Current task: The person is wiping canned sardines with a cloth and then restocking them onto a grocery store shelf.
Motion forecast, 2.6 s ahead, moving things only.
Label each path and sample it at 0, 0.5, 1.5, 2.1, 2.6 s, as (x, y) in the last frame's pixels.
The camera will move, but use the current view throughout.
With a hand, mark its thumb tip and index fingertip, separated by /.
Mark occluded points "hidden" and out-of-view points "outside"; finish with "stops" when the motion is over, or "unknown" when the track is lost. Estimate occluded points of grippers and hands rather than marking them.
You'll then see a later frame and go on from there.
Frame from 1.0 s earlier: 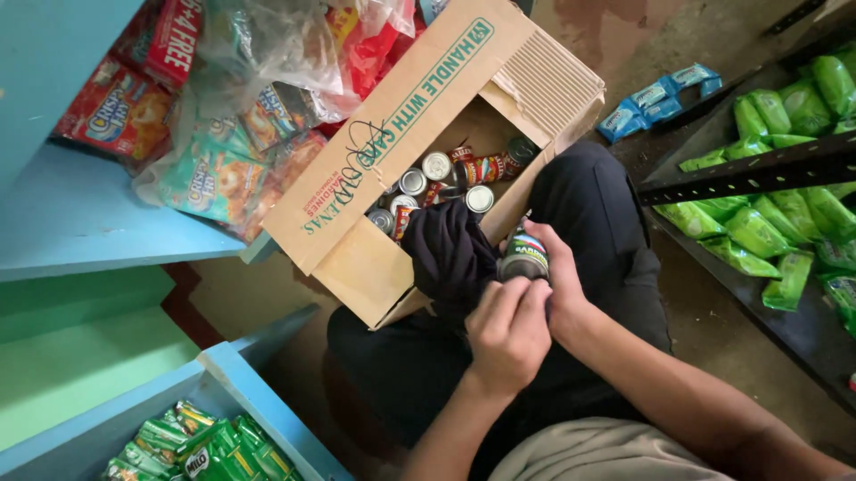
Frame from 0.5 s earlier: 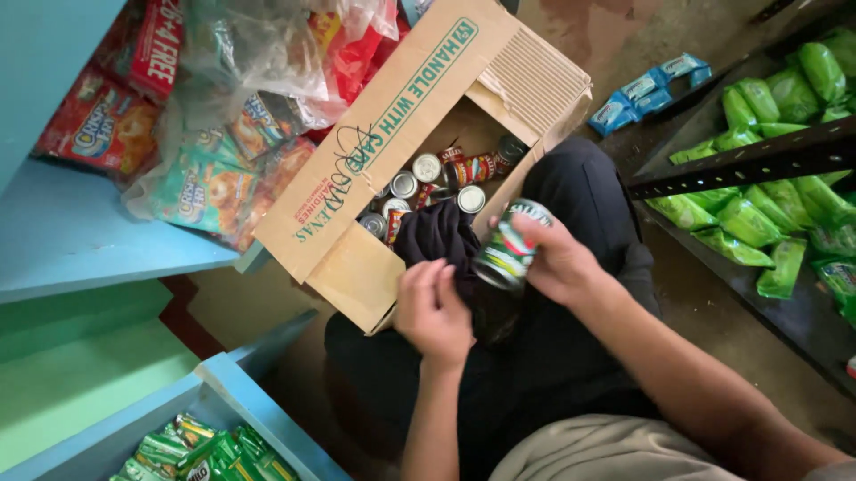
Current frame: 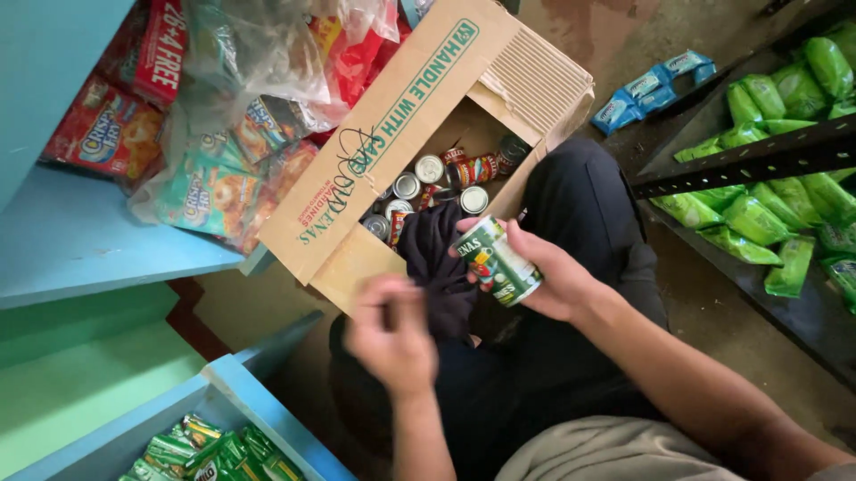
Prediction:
green sardine can: (498, 261) (502, 286) (521, 260) (515, 234) (495, 292)
dark cloth: (436, 261) (436, 261) (436, 261) (436, 261) (433, 293)
left hand: (417, 286)/(415, 289) (505, 289)/(509, 288) (512, 286)/(503, 286) (419, 284)/(422, 293) (370, 256)/(369, 265)
right hand: (509, 225)/(460, 227) (504, 254)/(469, 245) (557, 255)/(516, 226) (540, 225)/(500, 211) (511, 278)/(494, 245)

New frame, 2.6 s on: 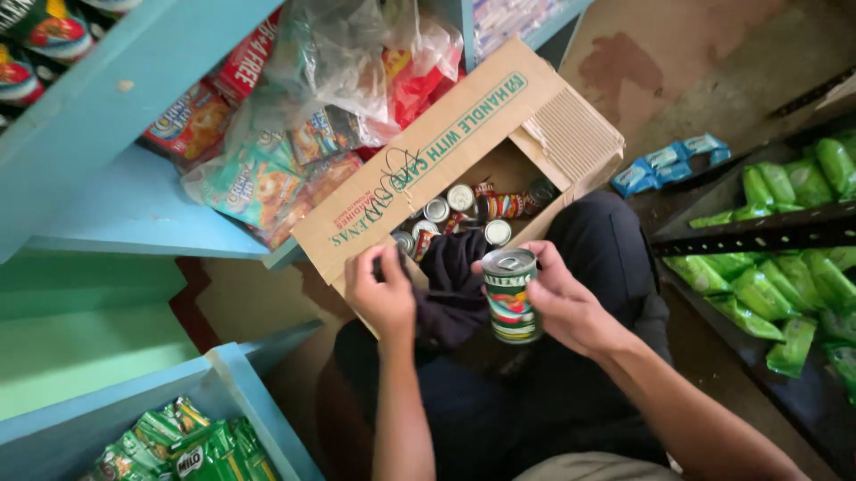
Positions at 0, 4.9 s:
green sardine can: (511, 295) (148, 92)
dark cloth: (448, 287) (479, 331)
left hand: (389, 243)/(387, 252) (425, 322)/(417, 318)
right hand: (530, 284)/(516, 252) (171, 64)/outside

